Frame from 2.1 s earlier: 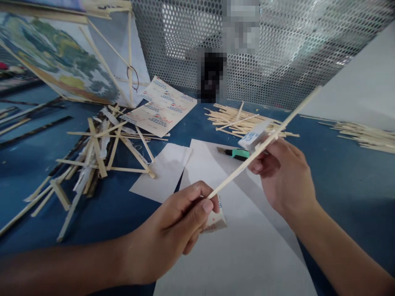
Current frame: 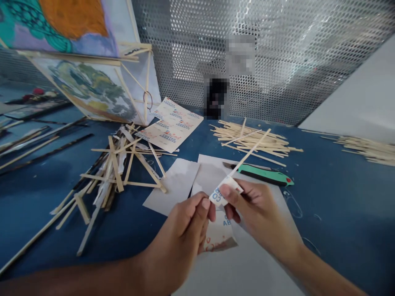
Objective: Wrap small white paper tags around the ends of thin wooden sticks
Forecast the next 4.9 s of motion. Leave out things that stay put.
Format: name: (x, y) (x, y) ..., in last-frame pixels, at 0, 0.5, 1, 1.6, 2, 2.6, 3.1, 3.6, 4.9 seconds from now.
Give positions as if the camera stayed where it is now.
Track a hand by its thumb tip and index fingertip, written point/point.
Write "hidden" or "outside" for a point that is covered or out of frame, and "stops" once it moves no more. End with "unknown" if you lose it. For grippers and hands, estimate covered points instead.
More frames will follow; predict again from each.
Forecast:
thin wooden stick: (238, 166) (241, 173) (243, 170) (242, 168) (240, 169) (239, 169) (239, 166) (246, 166) (266, 169)
small folded white paper with blue print: (225, 191) (240, 184) (257, 164) (257, 162) (255, 161) (246, 169) (241, 174) (232, 191) (301, 153)
left hand: (209, 196)/(212, 221) (209, 200)/(210, 226) (220, 198)/(212, 228) (219, 196)/(213, 224) (219, 196)/(213, 223) (216, 195)/(213, 218) (216, 197)/(215, 222) (217, 197)/(215, 224) (214, 205)/(214, 240)
right hand: (222, 187)/(230, 205) (241, 171)/(245, 190) (249, 170)/(251, 185) (248, 169)/(252, 186) (247, 169)/(254, 185) (237, 172)/(247, 192) (239, 171)/(249, 192) (238, 172)/(250, 193) (301, 143)/(303, 163)

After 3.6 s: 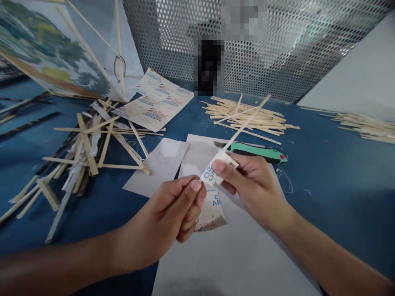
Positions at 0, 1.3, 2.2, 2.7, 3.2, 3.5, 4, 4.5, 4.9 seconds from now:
thin wooden stick: (233, 139) (256, 140) (242, 132) (230, 133) (233, 138) (224, 139) (233, 135) (239, 140) (241, 140)
small folded white paper with blue print: (218, 169) (297, 119) (221, 159) (215, 157) (218, 163) (237, 134) (223, 154) (226, 161) (223, 167)
left hand: (201, 176)/(198, 204) (196, 185)/(196, 219) (198, 175)/(191, 203) (200, 177)/(189, 205) (195, 180)/(188, 210) (194, 182)/(187, 213) (194, 182)/(187, 214) (199, 185)/(188, 216) (198, 187)/(188, 219)
right hand: (224, 146)/(237, 169) (300, 106)/(300, 130) (235, 141)/(238, 161) (226, 144)/(234, 164) (222, 152)/(233, 175) (247, 116)/(250, 136) (238, 114)/(241, 132) (231, 144)/(237, 166) (233, 144)/(241, 165)

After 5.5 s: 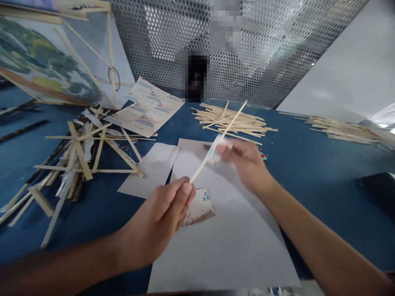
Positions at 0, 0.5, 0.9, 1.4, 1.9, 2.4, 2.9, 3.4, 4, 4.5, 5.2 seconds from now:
thin wooden stick: (217, 143) (226, 142) (214, 118) (241, 140) (261, 166) (194, 191) (203, 191) (207, 195) (192, 190) (192, 185) (186, 162)
small folded white paper with blue print: (216, 149) (282, 126) (234, 157) (206, 168) stops
left hand: (192, 185)/(180, 214) (189, 180)/(177, 207) (179, 171)/(180, 196) (187, 184)/(183, 201) (191, 234)/(186, 241) (178, 186)/(188, 185) (175, 186)/(184, 186) (180, 197)/(191, 195) (185, 184)/(173, 199) (184, 189)/(185, 185) (168, 166)/(171, 166)
right hand: (221, 143)/(226, 158) (275, 111)/(280, 132) (229, 150)/(236, 160) (207, 176)/(198, 160) (257, 153)/(252, 196) (199, 200)/(196, 216) (241, 203)/(240, 210) (235, 208)/(241, 213) (206, 188)/(203, 191) (205, 191)/(202, 189) (243, 149)/(243, 153)

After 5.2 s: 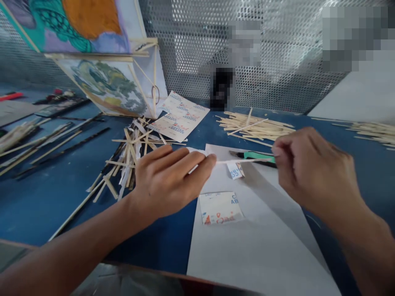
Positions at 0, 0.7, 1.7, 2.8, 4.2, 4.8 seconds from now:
thin wooden stick: (222, 162) (226, 168) (223, 168) (204, 168) (198, 187) (216, 204)
green and black utility knife: (259, 159) (259, 159) (259, 159) (257, 157) (325, 124) (271, 168)
left hand: (209, 164)/(212, 164) (201, 167)/(217, 161) (217, 176)/(217, 172) (215, 156)/(222, 166) (215, 158)/(214, 174) (227, 181)/(226, 208)
right hand: (278, 153)/(277, 157) (290, 170)/(279, 172) (281, 150)/(269, 159) (253, 160)/(249, 150) (300, 129)/(300, 119) (258, 177)/(259, 148)

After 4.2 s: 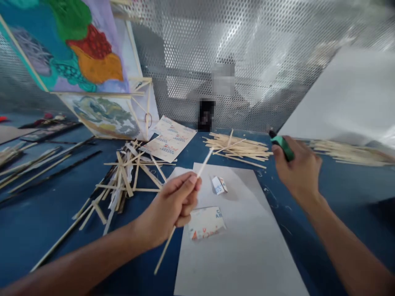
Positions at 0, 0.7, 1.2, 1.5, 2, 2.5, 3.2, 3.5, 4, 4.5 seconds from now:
thin wooden stick: (187, 201) (199, 214) (200, 215) (206, 216) (194, 214) (190, 221) (191, 217) (195, 224) (207, 221) (211, 223)
green and black utility knife: (283, 147) (242, 183) (327, 136) (246, 190) (238, 170) (228, 184) (248, 178) (235, 167) stops
left hand: (201, 175)/(199, 189) (208, 195)/(208, 217) (213, 191)/(208, 209) (215, 200)/(217, 213) (213, 191)/(204, 207) (205, 188)/(200, 204) (203, 195)/(205, 210) (207, 205)/(210, 215) (218, 205)/(218, 220) (222, 206)/(221, 222)
right hand: (267, 151)/(267, 142) (235, 191)/(232, 168) (313, 143)/(303, 137) (235, 196)/(233, 177) (238, 164)/(241, 157) (217, 190)/(219, 172) (238, 185)/(235, 170) (230, 167)/(232, 163) (235, 179)/(233, 186) (233, 183)/(232, 186)

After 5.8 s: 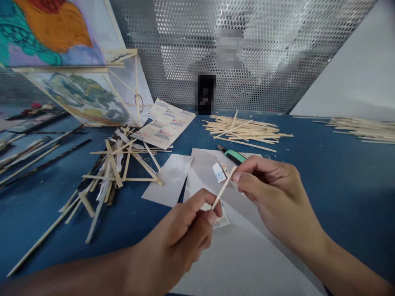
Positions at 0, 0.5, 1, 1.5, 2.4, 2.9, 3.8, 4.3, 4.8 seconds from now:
thin wooden stick: (198, 231) (200, 232) (163, 233) (174, 221) (181, 219) (173, 222) (173, 220) (156, 197) (179, 210)
left hand: (215, 208)/(219, 222) (214, 206)/(222, 225) (206, 202)/(202, 219) (207, 201)/(209, 220) (211, 200)/(211, 218) (206, 199)/(209, 215) (210, 199)/(211, 219) (179, 168)/(182, 188) (198, 193)/(200, 220)
right hand: (233, 177)/(232, 184) (234, 180)/(242, 181) (233, 185)/(238, 188) (234, 179)/(234, 195) (235, 181)/(242, 198) (233, 181)/(244, 199) (239, 178)/(253, 197) (283, 225)/(319, 244) (220, 193)/(213, 195)

